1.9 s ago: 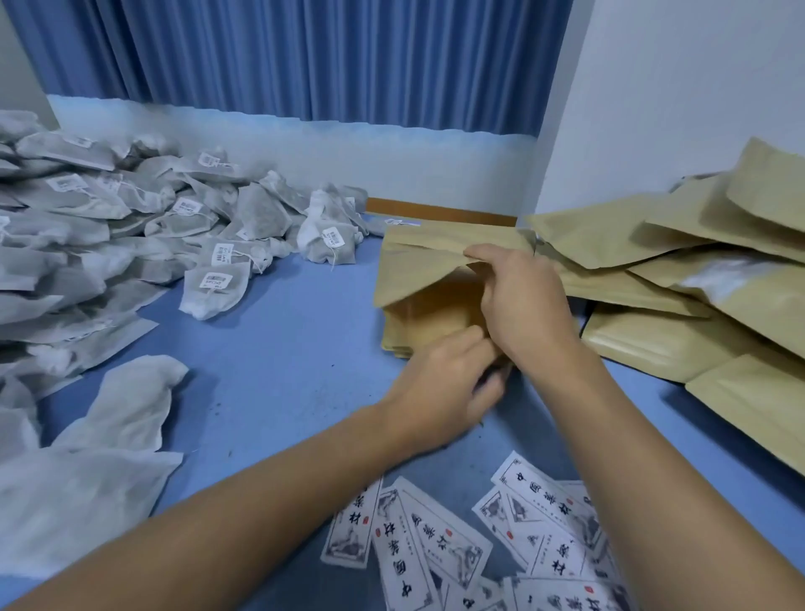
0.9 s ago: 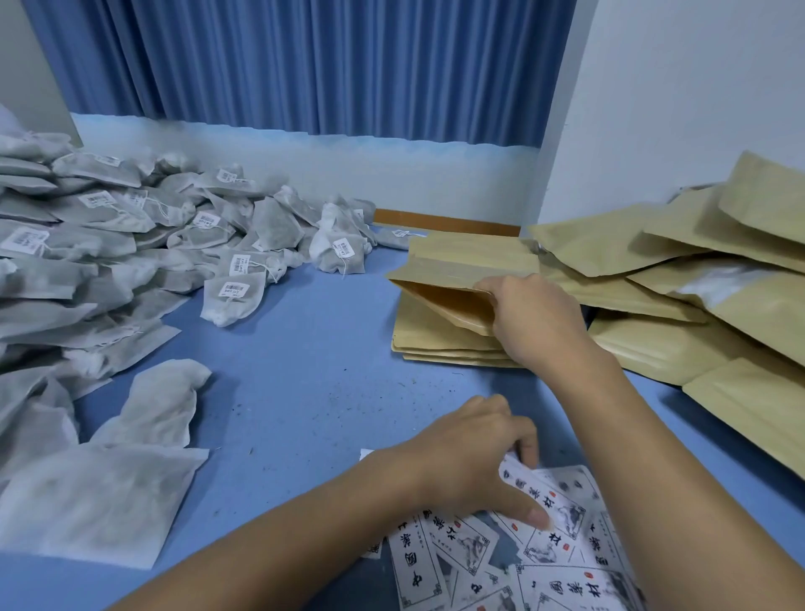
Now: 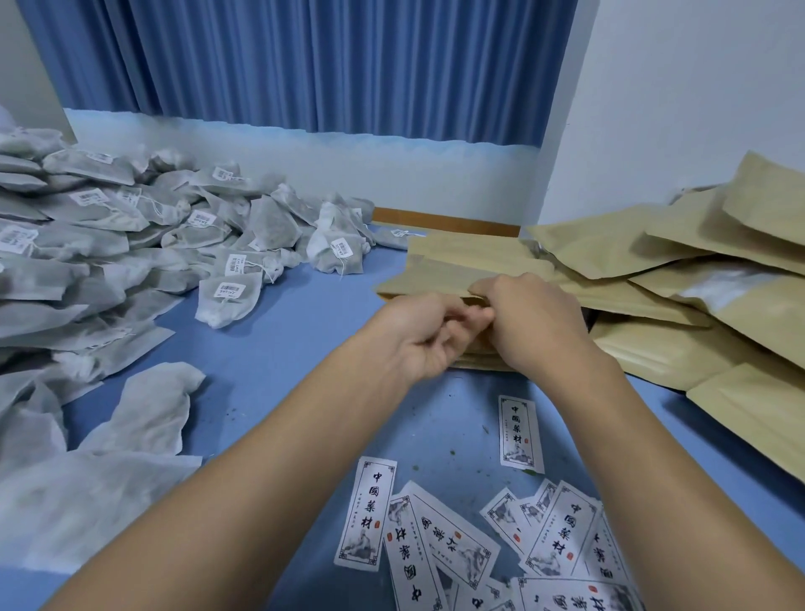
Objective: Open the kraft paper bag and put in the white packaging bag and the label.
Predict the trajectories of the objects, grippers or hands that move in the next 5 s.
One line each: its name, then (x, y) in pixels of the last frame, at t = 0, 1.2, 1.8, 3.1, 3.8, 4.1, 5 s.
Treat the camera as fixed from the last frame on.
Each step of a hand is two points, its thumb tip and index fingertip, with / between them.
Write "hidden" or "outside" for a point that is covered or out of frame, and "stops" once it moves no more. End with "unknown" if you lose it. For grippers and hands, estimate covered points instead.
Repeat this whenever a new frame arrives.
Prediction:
kraft paper bag: (459, 275) (407, 246) (404, 244) (431, 228) (421, 245) (422, 240) (415, 240)
white sachet: (228, 299) (235, 279) (380, 263) hidden hidden hidden hidden
white sachet: (335, 243) (335, 243) (335, 243) (422, 258) hidden hidden hidden
white sachet: hidden hidden hidden (322, 244) (327, 241) (350, 240) (420, 261)
left hand: (466, 316)/(476, 309) (257, 303)/(251, 283) (380, 279)/(388, 279) (414, 256)/(410, 242) (345, 243)/(345, 249) (345, 257)/(348, 247) (313, 245)/(309, 236)
right hand: (499, 308)/(477, 306) (420, 261)/(413, 267) (422, 261)/(411, 262) (461, 253)/(449, 248) (453, 249)/(440, 244) (453, 243)/(440, 242) (463, 254)/(443, 245)

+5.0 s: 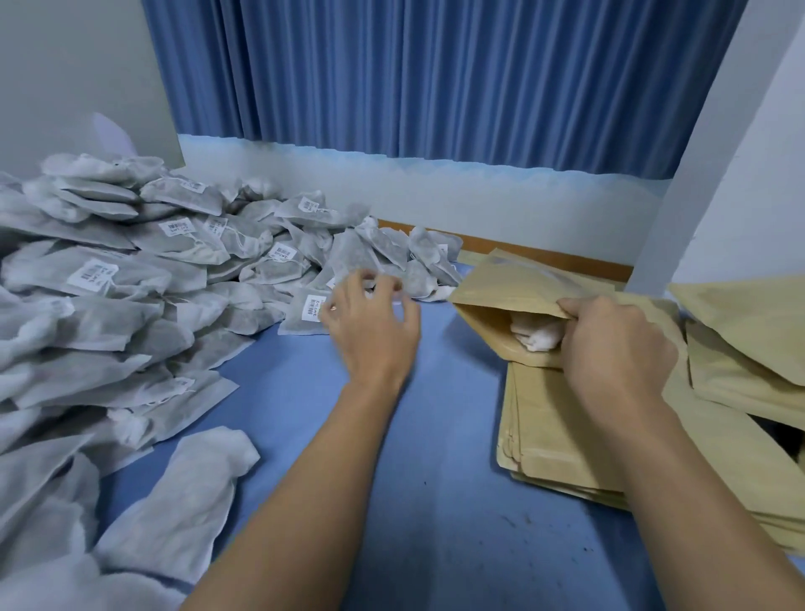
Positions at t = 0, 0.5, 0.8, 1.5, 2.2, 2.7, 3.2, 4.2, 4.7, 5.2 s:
kraft paper bag: (528, 300) (533, 297) (538, 290) (517, 296) (525, 299) (522, 289) (619, 378) (732, 555) (740, 590) outside
white sachet: (314, 311) (397, 285) (531, 343) (500, 323) hidden hidden hidden hidden hidden hidden
white sachet: (348, 256) (348, 256) (348, 256) (348, 256) (429, 299) hidden hidden hidden hidden hidden
white sachet: hidden hidden hidden hidden (352, 320) (367, 326) stops
left hand: (401, 297)/(397, 286) (415, 318)/(410, 304) (548, 366)/(542, 363) (390, 309)/(355, 281) (420, 324)/(410, 291) (530, 292)/(539, 292) (611, 475)/(599, 502) (632, 533)/(612, 525) outside/(694, 604) (618, 525)/outside
right hand: (598, 328)/(565, 310) (600, 323)/(569, 304) (582, 319)/(559, 302) (583, 317)/(550, 316) (587, 322)/(558, 325) (565, 287)/(538, 293) (680, 325)/(629, 271) outside outside outside

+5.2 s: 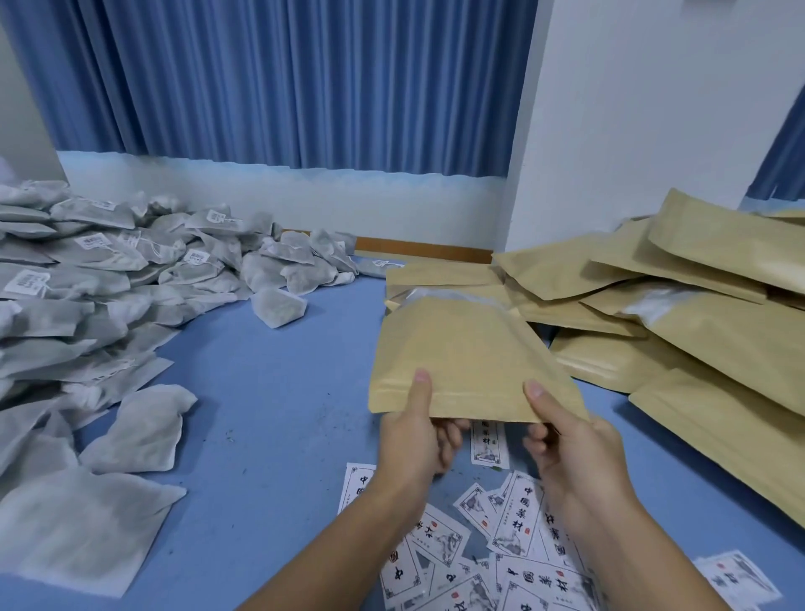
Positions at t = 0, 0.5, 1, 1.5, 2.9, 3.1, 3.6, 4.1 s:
kraft paper bag: (468, 353) (500, 356) (620, 249) (689, 216) stops
kraft paper bag: (443, 276) (443, 276) (443, 276) (466, 305) (445, 303) (443, 302) (432, 304) (415, 313)
left hand: (422, 370)/(458, 407) (428, 382)/(453, 406) (530, 299)/(522, 263) (525, 357)/(493, 321) (422, 349)/(435, 349) (425, 339)/(432, 353) (453, 366)/(451, 379) (448, 342)/(444, 340)
right hand: (524, 387)/(529, 392) (544, 390)/(537, 388) (625, 317)/(621, 314) (544, 322)/(540, 306) (459, 346)/(463, 355) (455, 348)/(457, 355) (477, 305)/(477, 305) (466, 329)/(443, 319)

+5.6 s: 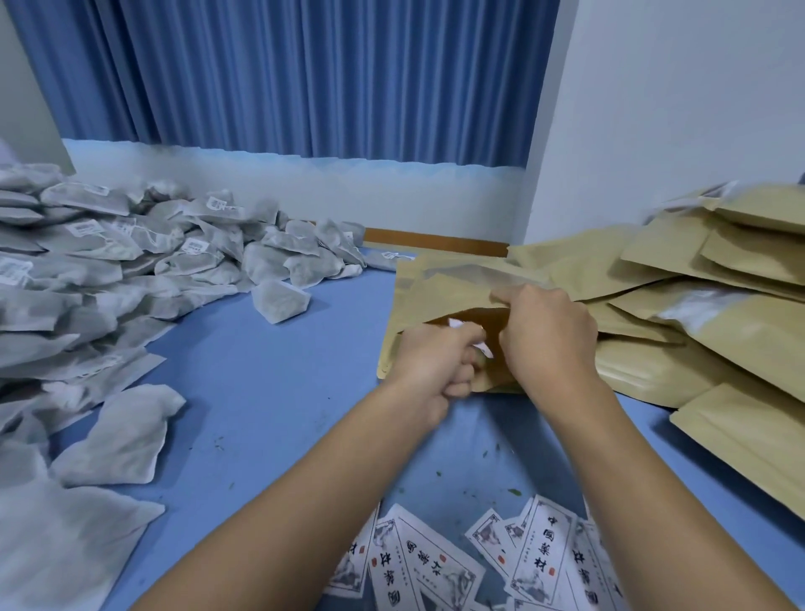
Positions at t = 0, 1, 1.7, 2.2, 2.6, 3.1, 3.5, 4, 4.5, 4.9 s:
kraft paper bag: (459, 300) (412, 274) (422, 253) (418, 252) (423, 267) (420, 264) (412, 266) (409, 265) (416, 271) (417, 272)
printed paper label: (473, 339) (419, 313) hidden hidden hidden hidden hidden hidden hidden hidden
white sachet: (279, 300) (279, 300) (396, 268) (415, 267) (428, 267) (426, 268) (407, 285) hidden hidden hidden
white sachet: hidden hidden hidden hidden hidden (359, 264) (355, 287) (387, 280) (419, 273) (417, 275)
white sachet: hidden hidden hidden hidden hidden hidden (300, 322) (300, 322) (300, 322) (344, 274)
white sachet: hidden hidden hidden hidden hidden (342, 270) (323, 298) stops
white sachet: hidden hidden hidden hidden hidden (283, 285) (271, 310) stops
left hand: (478, 341)/(471, 343) (331, 297)/(340, 288) (382, 299)/(387, 285) (412, 270)/(417, 274) (356, 246)/(330, 217) (353, 284)/(342, 282) (342, 294)/(340, 309) (417, 295)/(427, 287) (382, 307)/(384, 308) (348, 310)/(338, 261)
right hand: (522, 319)/(497, 300) (440, 294)/(431, 284) (425, 277)/(420, 272) (452, 263)/(428, 255) (455, 263)/(444, 253) (450, 265)/(433, 254) (439, 275)/(425, 259) (452, 269)/(420, 259) (443, 266)/(435, 247) (443, 266)/(435, 247)

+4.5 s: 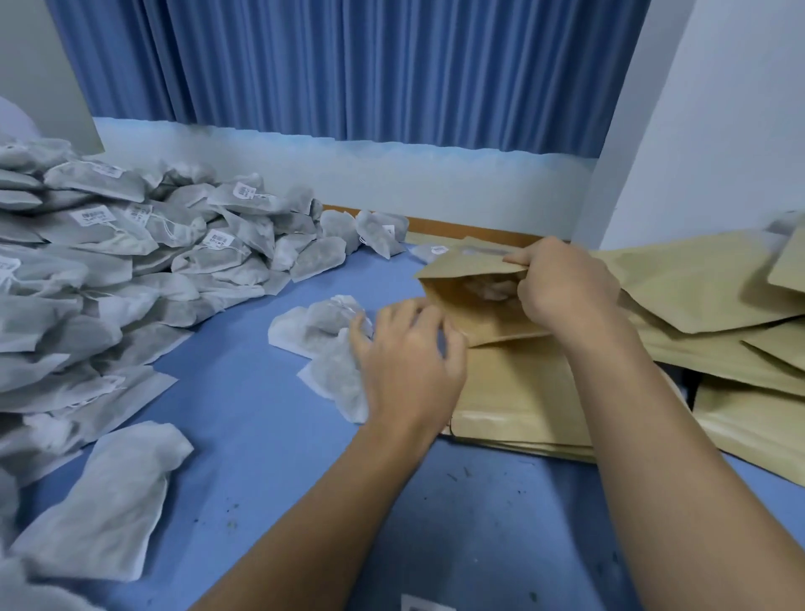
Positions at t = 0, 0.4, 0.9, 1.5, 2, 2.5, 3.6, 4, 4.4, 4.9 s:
kraft paper bag: (484, 283) (487, 285) (481, 283) (476, 289) (468, 280) (490, 275) (474, 293) (497, 277) (539, 319) (544, 325)
white sachet: (340, 375) (412, 301) (455, 302) (495, 303) hidden hidden hidden hidden hidden hidden
white sachet: (395, 355) (395, 355) (395, 355) (419, 361) (516, 337) (489, 311) hidden hidden hidden hidden
white sachet: (333, 315) (333, 315) (333, 315) (333, 315) (333, 315) (333, 315) hidden hidden (552, 346) hidden
left hand: (447, 334)/(447, 333) (406, 340)/(398, 277) (502, 283)/(503, 290) (422, 377)/(410, 361) (486, 322)/(479, 339) (429, 288)/(437, 275) unknown
right hand: (523, 280)/(511, 254) (524, 281)/(511, 254) (535, 285)/(490, 268) (513, 295)/(507, 263) (530, 286)/(507, 261) (531, 290)/(515, 271) (547, 283)/(498, 304) (591, 292)/(533, 226) (677, 321)/(613, 237) (629, 436)/(551, 384)

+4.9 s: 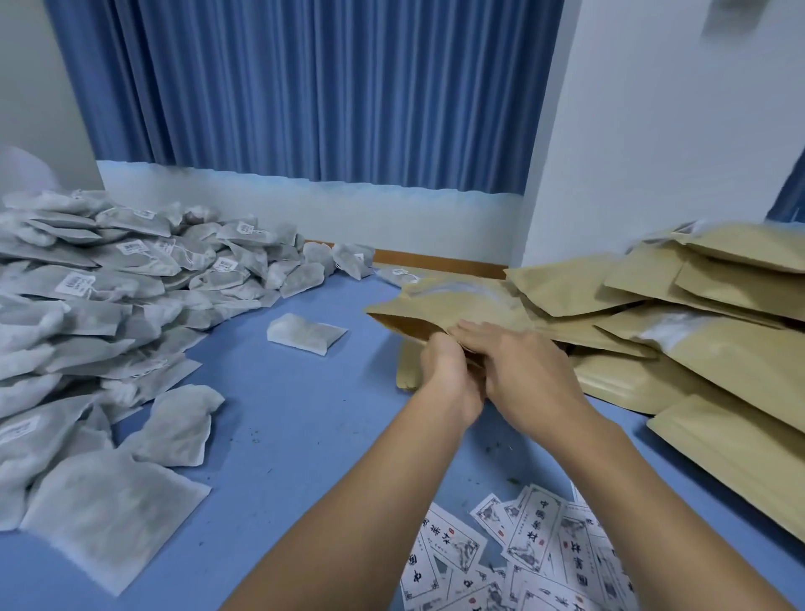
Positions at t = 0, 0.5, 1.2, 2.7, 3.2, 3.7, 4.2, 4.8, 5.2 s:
kraft paper bag: (453, 309) (480, 366) (490, 362) (724, 210) stops
kraft paper bag: (410, 363) (410, 363) (410, 363) (410, 363) (477, 316) (470, 314) (462, 321) (462, 335) (464, 338)
left hand: (461, 334)/(481, 321) (499, 401)/(506, 413) (488, 401)/(500, 442) (619, 298)/(583, 277) (487, 402)/(458, 370) (458, 356)/(443, 368) (434, 330)/(409, 366) (446, 360)/(451, 390) (436, 375)/(447, 389)
right hand: (486, 356)/(448, 335) (554, 400)/(544, 424) (559, 411)/(558, 426) (658, 273)/(658, 273) (494, 363)/(489, 351) (477, 366)/(482, 383) (459, 358)/(459, 364) (452, 384)/(441, 379) (451, 376)/(444, 392)

